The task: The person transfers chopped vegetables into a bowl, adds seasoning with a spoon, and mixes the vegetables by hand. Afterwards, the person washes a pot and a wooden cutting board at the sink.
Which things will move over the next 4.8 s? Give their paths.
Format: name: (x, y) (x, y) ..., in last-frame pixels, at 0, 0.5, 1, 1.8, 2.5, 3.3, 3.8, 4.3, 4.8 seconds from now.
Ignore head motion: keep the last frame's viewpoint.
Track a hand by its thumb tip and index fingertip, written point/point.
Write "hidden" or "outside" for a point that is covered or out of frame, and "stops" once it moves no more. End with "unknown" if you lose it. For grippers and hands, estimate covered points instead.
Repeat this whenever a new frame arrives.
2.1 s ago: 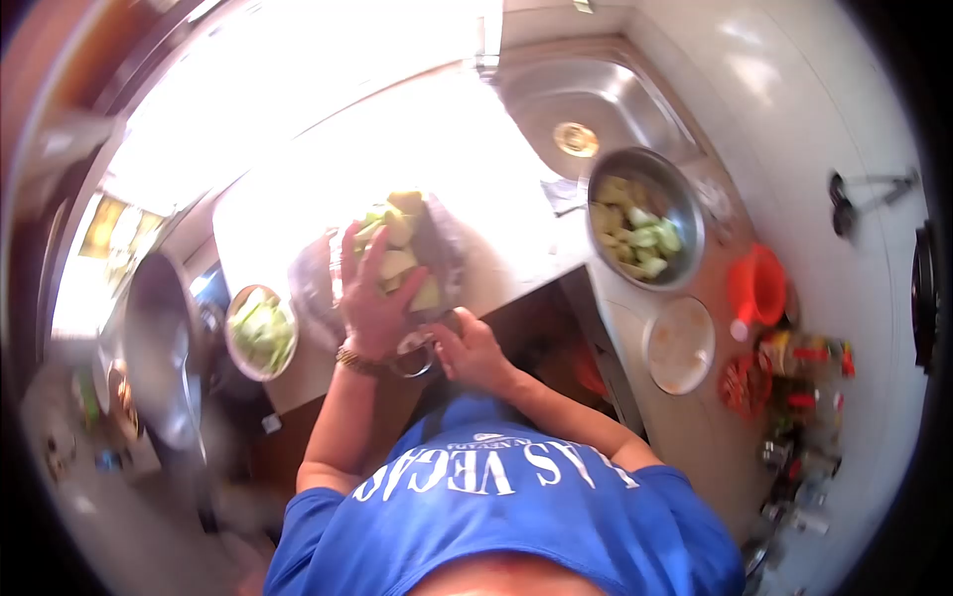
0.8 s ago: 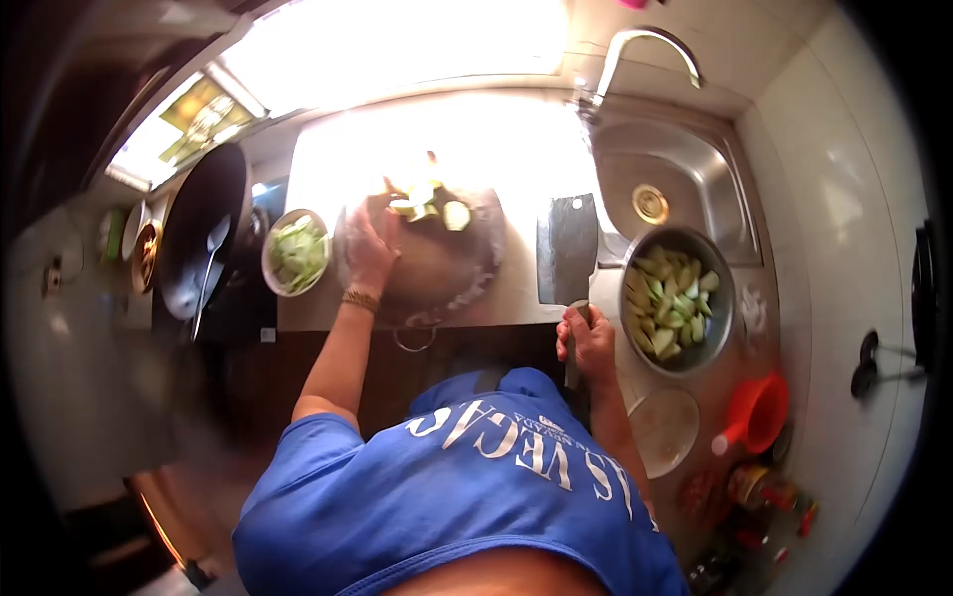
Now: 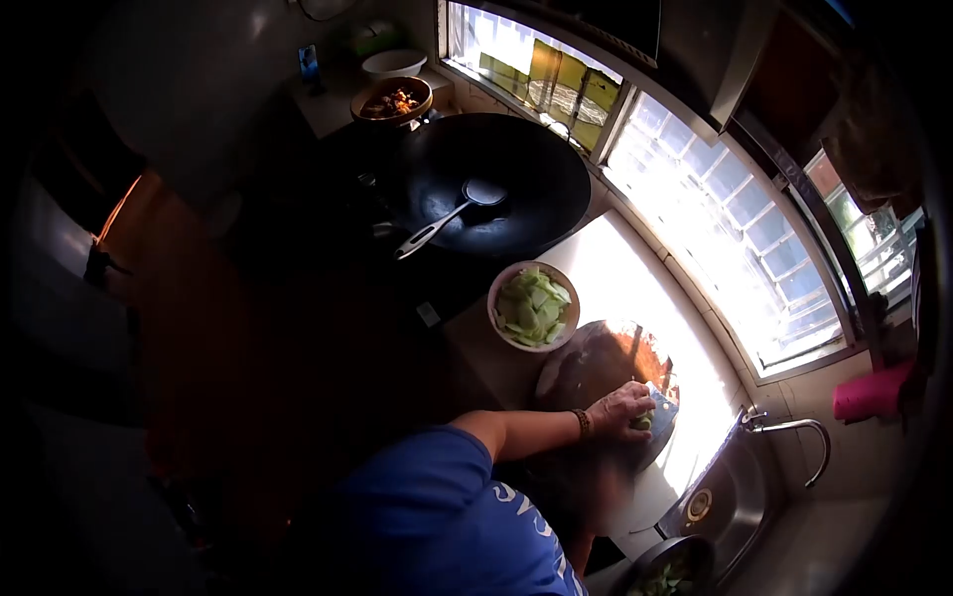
steel cleaver: (660, 413) (697, 484) outside (607, 390) hidden hidden hidden hidden (597, 367)
handful of green vegetable pieces: (643, 416) (690, 486) (680, 581) hidden hidden hidden hidden hidden hidden
left hand: (644, 439)/(654, 410) (689, 507)/(705, 483) (680, 593)/(707, 570) (649, 464)/(657, 460) (632, 593)/(640, 586) outside outside outside outside
right hand: (605, 460)/(601, 462) (631, 525)/(629, 533) outside (611, 490)/(630, 485) outside outside outside outside outside

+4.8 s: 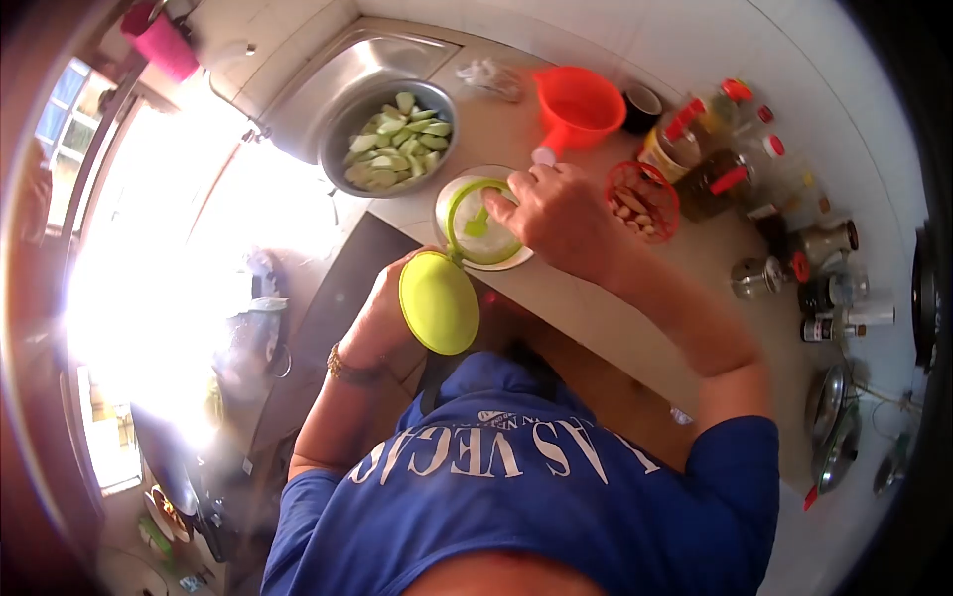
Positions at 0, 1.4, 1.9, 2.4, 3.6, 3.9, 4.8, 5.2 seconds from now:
seasoning jar with green flip lid: (476, 231) (274, 185) (271, 194) (270, 194) (307, 185) (297, 191) (280, 204) (279, 195)
small green spoon: (479, 222) (317, 147) (362, 98) (388, 95) (292, 181) (361, 121) (399, 102) (315, 120)
left hand: (450, 289)/(451, 262) (250, 218)/(262, 224) (253, 225)/(264, 235) (251, 228)/(263, 233) (277, 227)/(281, 219) (271, 234)/(279, 227) (259, 249)/(267, 244) (256, 240)/(263, 234)
right hand: (517, 211)/(499, 195) (339, 139)/(338, 143) (382, 89)/(382, 94) (409, 97)/(403, 92) (309, 169)/(311, 168) (387, 112)/(384, 115) (419, 98)/(417, 98) (338, 113)/(335, 109)

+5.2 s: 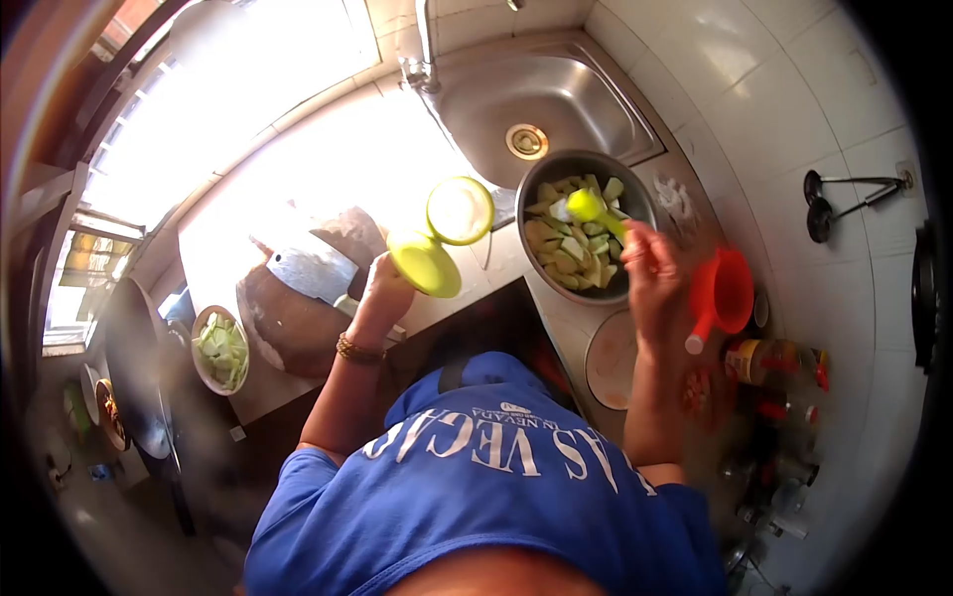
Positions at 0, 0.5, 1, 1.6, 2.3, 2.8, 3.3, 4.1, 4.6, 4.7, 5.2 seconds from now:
chopped green vegetables: (576, 232) (576, 232) (576, 232) (592, 228) (594, 231) (589, 230) (591, 232) (591, 227) (587, 228) (598, 222) (596, 226)
seasoning jar with green flip lid: (457, 213) (392, 150) (402, 159) stops
left hand: (414, 262)/(426, 259) (383, 181)/(393, 199) (506, 215)/(496, 164) (587, 234)/(584, 201) (578, 260)/(595, 197) (590, 241)/(579, 199) (602, 214)/(602, 183) (577, 257)/(597, 203) (587, 227)/(575, 222) (605, 223)/(598, 212) (600, 238)/(584, 220)
right hand: (631, 239)/(628, 227) (607, 250)/(632, 227) (578, 280)/(606, 204) (596, 232)/(610, 201) (619, 225)/(615, 218) (610, 236)/(607, 234) (639, 212)/(628, 218) (614, 224)/(610, 213) (603, 239)/(600, 237) (616, 233)/(618, 218) (608, 239)/(601, 235)

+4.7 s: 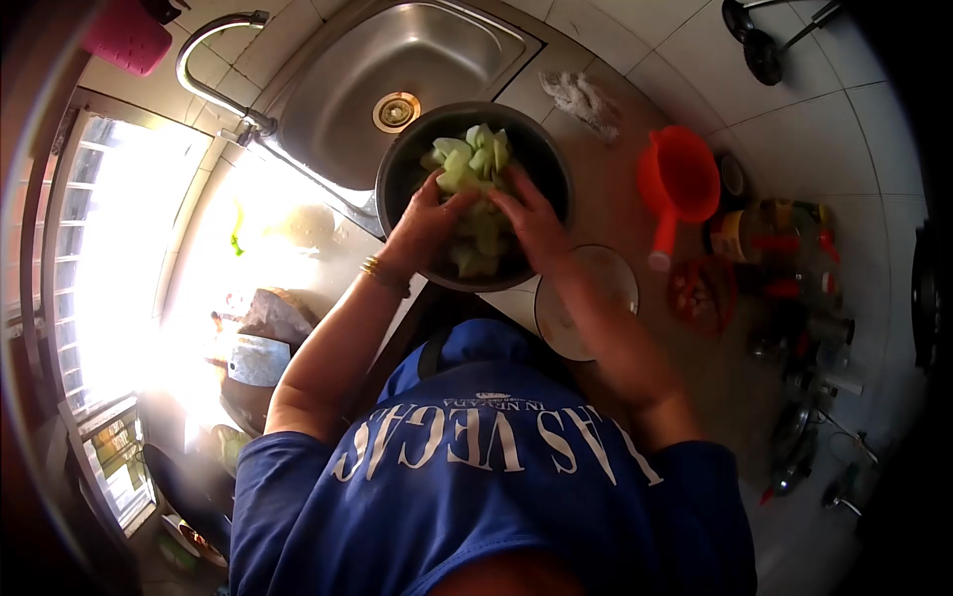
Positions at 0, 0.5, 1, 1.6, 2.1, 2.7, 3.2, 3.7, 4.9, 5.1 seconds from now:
chopped green vegetables: (474, 186) (478, 187) (481, 199) (478, 207) (474, 193) (475, 186) (480, 181) (465, 211) stops
left hand: (475, 190)/(470, 173) (481, 205)/(463, 187) (499, 159)/(494, 147) (465, 173)/(467, 145) (463, 191)/(466, 166) (463, 198)/(464, 178) (470, 174)/(470, 152) (481, 158)/(494, 135) (257, 88)/(268, 90) (281, 34)/(298, 25)
right hand: (494, 193)/(498, 167) (493, 200)/(494, 188) (522, 141)/(509, 138) (525, 161)/(526, 151) (504, 176)/(488, 174) (502, 200)/(503, 165) (514, 157)/(492, 152) (503, 156)/(490, 140) (296, 24)/(289, 25) (304, 35)/(310, 33)

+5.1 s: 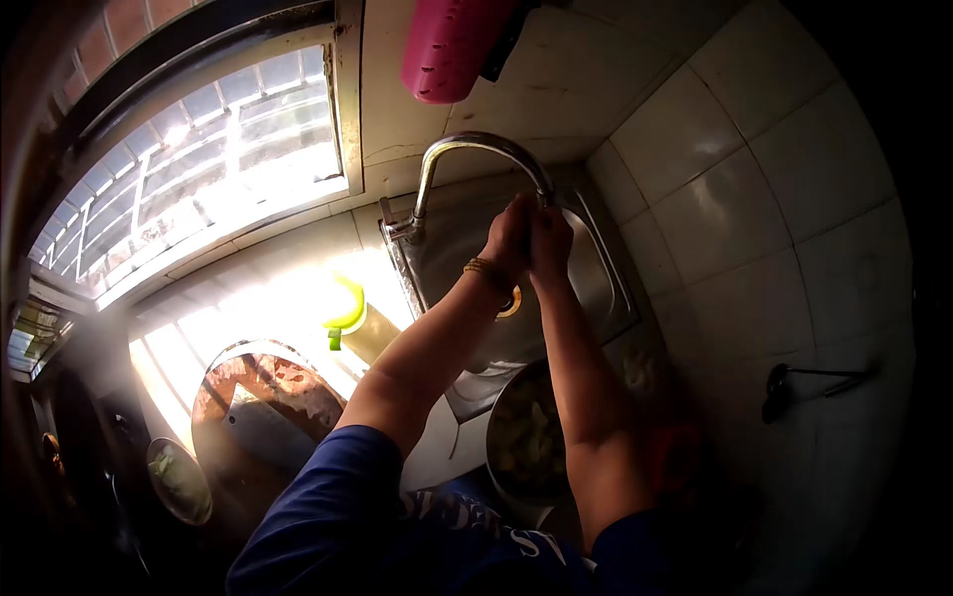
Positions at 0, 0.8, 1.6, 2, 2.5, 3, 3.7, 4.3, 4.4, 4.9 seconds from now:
left hand: (522, 195)/(539, 204) (441, 234)/(429, 229) (466, 255)/(451, 236) (655, 594)/(671, 591) outside outside outside outside outside outside
right hand: (529, 210)/(530, 208) (545, 233)/(533, 230) outside outside outside outside outside unknown

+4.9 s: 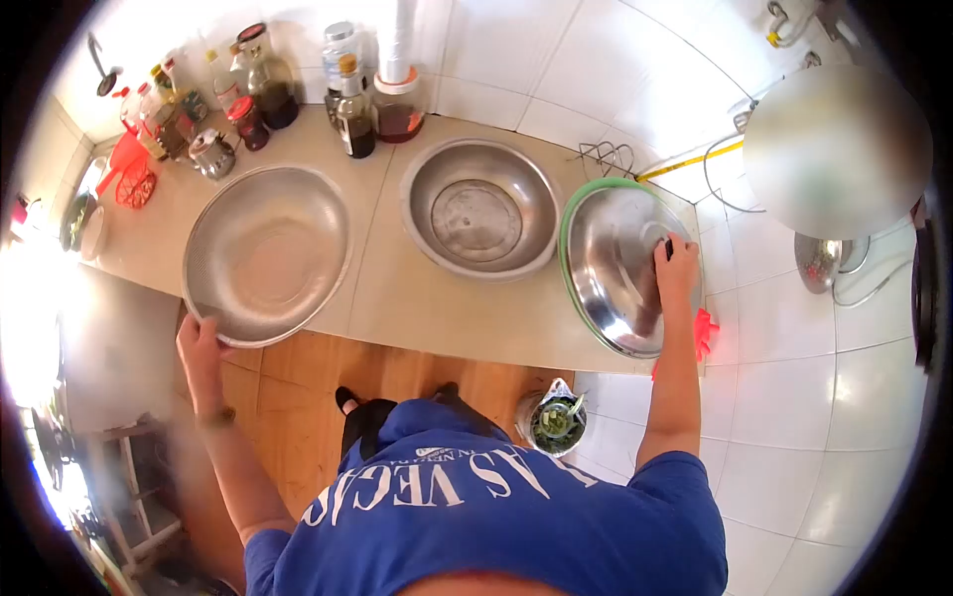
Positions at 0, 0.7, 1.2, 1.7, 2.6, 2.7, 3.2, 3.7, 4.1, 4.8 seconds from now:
metal mixing bowl: (79, 225) (79, 225) (79, 225) (79, 225) (47, 182) (46, 182) hidden (31, 222) (51, 235) (64, 215)
chopped green vegetables: (77, 229) (77, 229) (77, 229) (77, 229) (45, 188) (45, 189) (63, 207) (71, 185) (80, 173) (83, 206)
metal mesh strainer: (268, 255) (118, 361) (61, 301) (52, 215) (48, 193) (46, 195) (51, 202) (57, 183) (66, 172) (74, 199)
steel lid with black knob: (631, 268) (327, 371) hidden hidden hidden hidden hidden hidden hidden hidden
left hand: (209, 314)/(218, 313) (139, 405)/(143, 404) (66, 348)/(71, 352) (59, 263)/(70, 267) (39, 204)/(37, 198) unknown
right hand: (663, 243)/(672, 235) (198, 333)/(213, 319) (101, 302)/(105, 298) (67, 225)/(74, 217) (66, 198)/(68, 201) (64, 199)/(66, 203) (69, 209)/(71, 211) (72, 191)/(77, 191) (78, 186)/(83, 185) (81, 218)/(88, 218)

